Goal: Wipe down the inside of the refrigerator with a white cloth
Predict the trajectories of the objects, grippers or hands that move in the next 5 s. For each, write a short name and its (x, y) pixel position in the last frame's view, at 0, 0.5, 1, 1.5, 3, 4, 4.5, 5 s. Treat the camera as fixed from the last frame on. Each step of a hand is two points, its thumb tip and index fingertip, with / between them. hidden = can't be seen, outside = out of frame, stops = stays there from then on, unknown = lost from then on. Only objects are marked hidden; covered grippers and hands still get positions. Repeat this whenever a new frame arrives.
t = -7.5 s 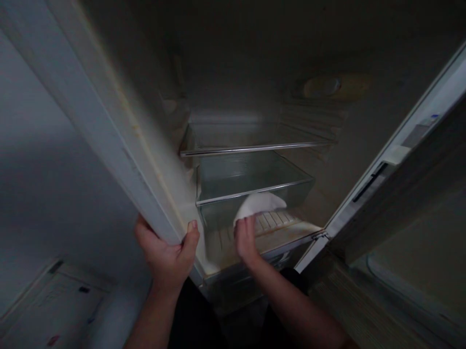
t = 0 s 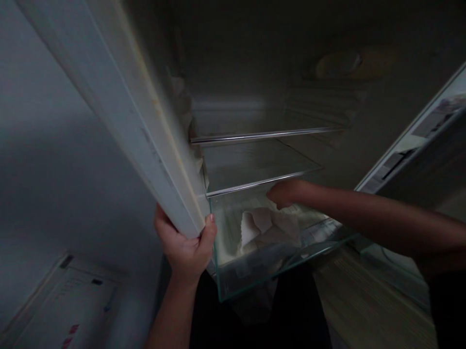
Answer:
white cloth: (268, 228) (262, 228) (255, 216) (261, 215) (285, 211) (297, 216) (247, 233) (291, 217)
right hand: (278, 212)/(276, 211) (258, 216)/(254, 218) (258, 219)/(251, 203) (273, 213)/(259, 186) (269, 216)/(270, 193) (280, 229)/(272, 204) (242, 256)/(233, 238) (284, 240)/(275, 208)

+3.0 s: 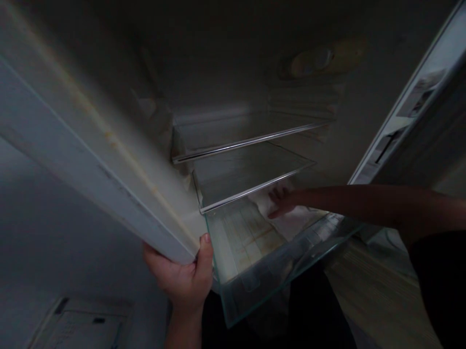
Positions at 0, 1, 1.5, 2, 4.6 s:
white cloth: (285, 211) (299, 215) (251, 242) (293, 217) (252, 221)
right hand: (270, 219)/(268, 195) (284, 231)/(272, 206) (249, 267)/(237, 248) (290, 242)/(275, 210) (263, 228)/(247, 222)

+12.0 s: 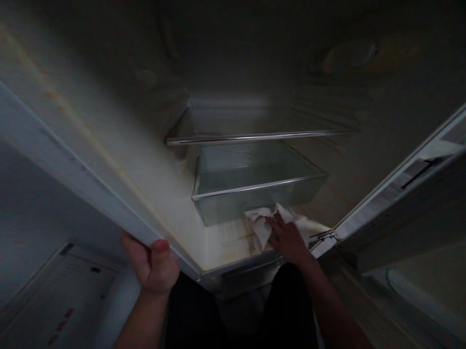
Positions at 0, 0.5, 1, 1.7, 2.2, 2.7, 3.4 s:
white cloth: (275, 225) (271, 225) (251, 239) (249, 239) (258, 241) stops
left hand: (167, 242)/(141, 214) (179, 241)/(143, 212) (185, 232)/(136, 217) (191, 228)/(146, 209) (192, 228)/(150, 208) (192, 219)/(149, 207) (194, 228)/(154, 207)
right hand: (273, 237)/(267, 220) (256, 241)/(263, 228) (243, 266)/(245, 243) (247, 262)/(242, 243) (252, 268)/(255, 243) (252, 268)/(254, 242) (252, 260)/(252, 241)

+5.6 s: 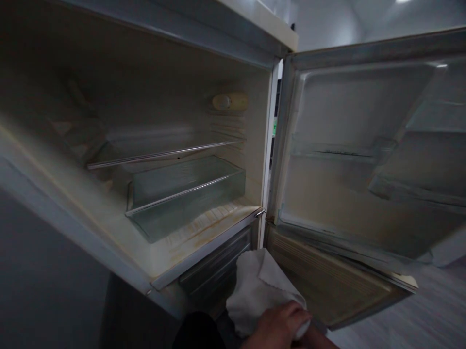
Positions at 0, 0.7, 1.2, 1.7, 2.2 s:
white cloth: (262, 291) (287, 221) (309, 158) (342, 167) (298, 153)
left hand: outside/(312, 316) (318, 249)/(319, 228) (319, 247)/(316, 226) (314, 246)/(313, 227) (315, 245)/(312, 228)

